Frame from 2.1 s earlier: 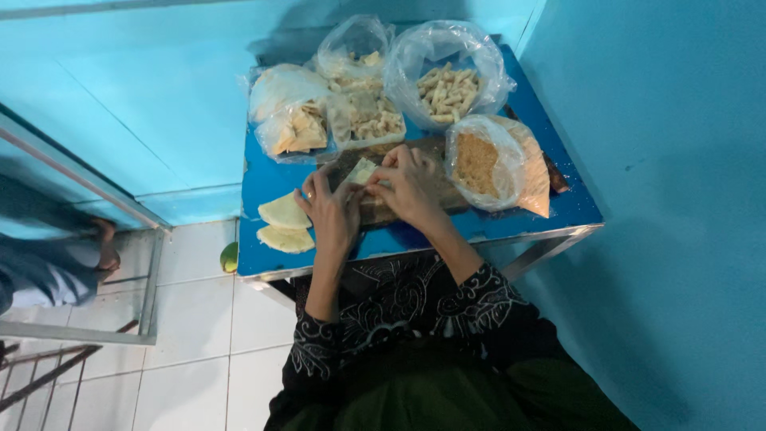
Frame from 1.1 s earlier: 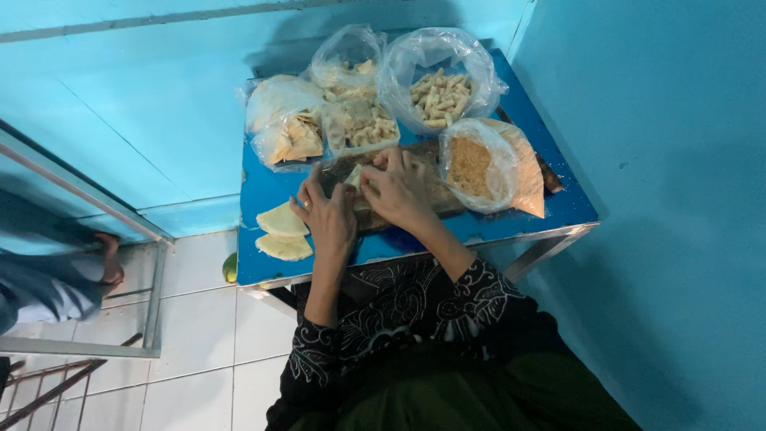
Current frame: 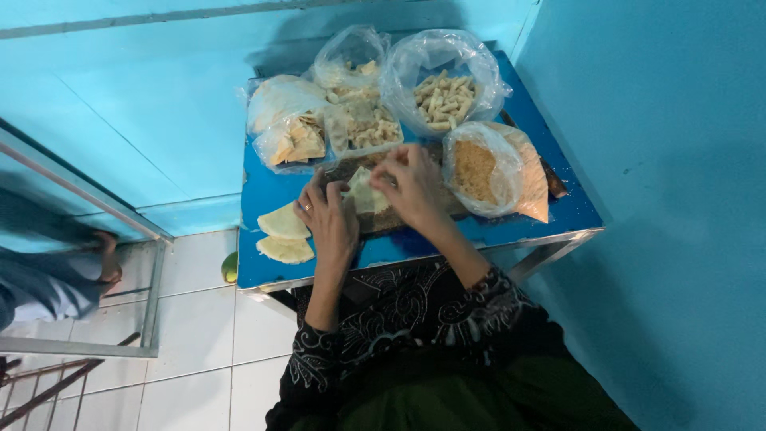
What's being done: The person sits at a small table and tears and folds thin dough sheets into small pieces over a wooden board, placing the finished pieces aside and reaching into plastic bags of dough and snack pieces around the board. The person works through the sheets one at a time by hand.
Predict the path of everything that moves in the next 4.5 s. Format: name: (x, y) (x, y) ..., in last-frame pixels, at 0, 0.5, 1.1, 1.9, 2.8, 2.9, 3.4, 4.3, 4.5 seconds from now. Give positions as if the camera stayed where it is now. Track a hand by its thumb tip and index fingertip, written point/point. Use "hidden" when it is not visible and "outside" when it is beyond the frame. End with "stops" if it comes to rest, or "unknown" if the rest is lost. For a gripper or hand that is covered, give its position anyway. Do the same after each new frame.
thin pale dough wrapper: (363, 189) (365, 201) (367, 199) (370, 213) (378, 185) (397, 176) hidden hidden hidden
left hand: (348, 206)/(344, 188) (367, 227)/(360, 218) (365, 224)/(361, 216) (354, 212)/(352, 208) (370, 201)/(363, 180) (353, 202)/(344, 185) (345, 198)/(336, 191) (341, 204)/(337, 200) (339, 205)/(335, 202)
right hand: (370, 185)/(377, 179) (371, 226)/(375, 215) (372, 213)/(377, 206) (379, 225)/(383, 217) (388, 195)/(381, 183) (394, 182)/(390, 169) (468, 110)/(463, 93) (462, 180)/(460, 167) (450, 160)/(458, 144)

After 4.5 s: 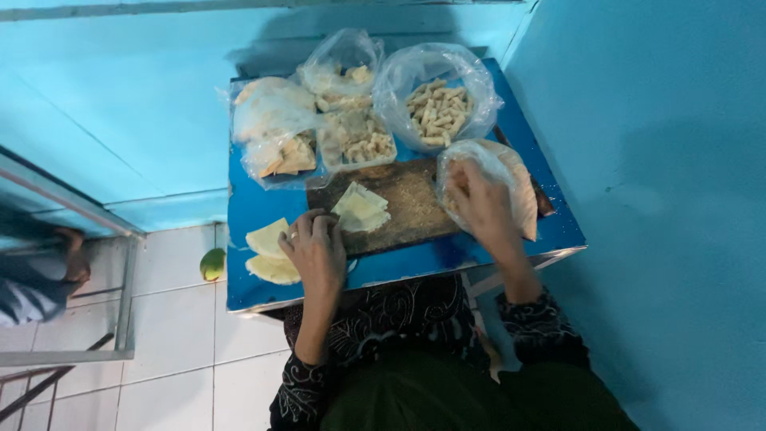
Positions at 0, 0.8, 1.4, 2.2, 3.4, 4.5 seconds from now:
left hand: (337, 225)/(332, 222) (333, 224)/(328, 222) (334, 224)/(324, 221) (341, 219)/(337, 214) (341, 234)/(342, 228) (345, 214)/(344, 209)
right hand: (450, 184)/(458, 168) (377, 217)/(387, 214) (375, 219)/(378, 207) (374, 216)/(376, 206) (365, 225)/(364, 215) (364, 217)/(366, 212)

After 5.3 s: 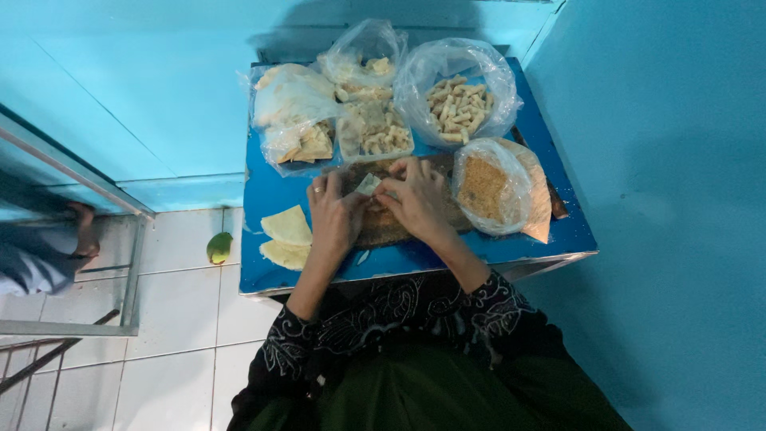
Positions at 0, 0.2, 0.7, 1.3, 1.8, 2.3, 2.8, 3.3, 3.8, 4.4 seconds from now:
thin pale dough wrapper: (369, 186) (369, 184) (376, 175) (397, 167) hidden hidden hidden hidden hidden hidden
left hand: (365, 205)/(364, 197) (361, 200)/(363, 190) (355, 205)/(345, 201) (368, 202)/(363, 199) (388, 183)/(392, 176) (376, 212)/(373, 207) (353, 216)/(357, 203) (355, 214)/(352, 203) (369, 210)/(364, 200) (368, 213)/(365, 202)
right hand: (379, 200)/(382, 195) (379, 198)/(380, 189) (370, 173)/(379, 168) (406, 168)/(409, 161) (497, 150)/(496, 135) (489, 200)/(477, 172) (454, 185)/(462, 175) (397, 202)/(391, 190) (392, 202)/(392, 186) (394, 197)/(394, 178)

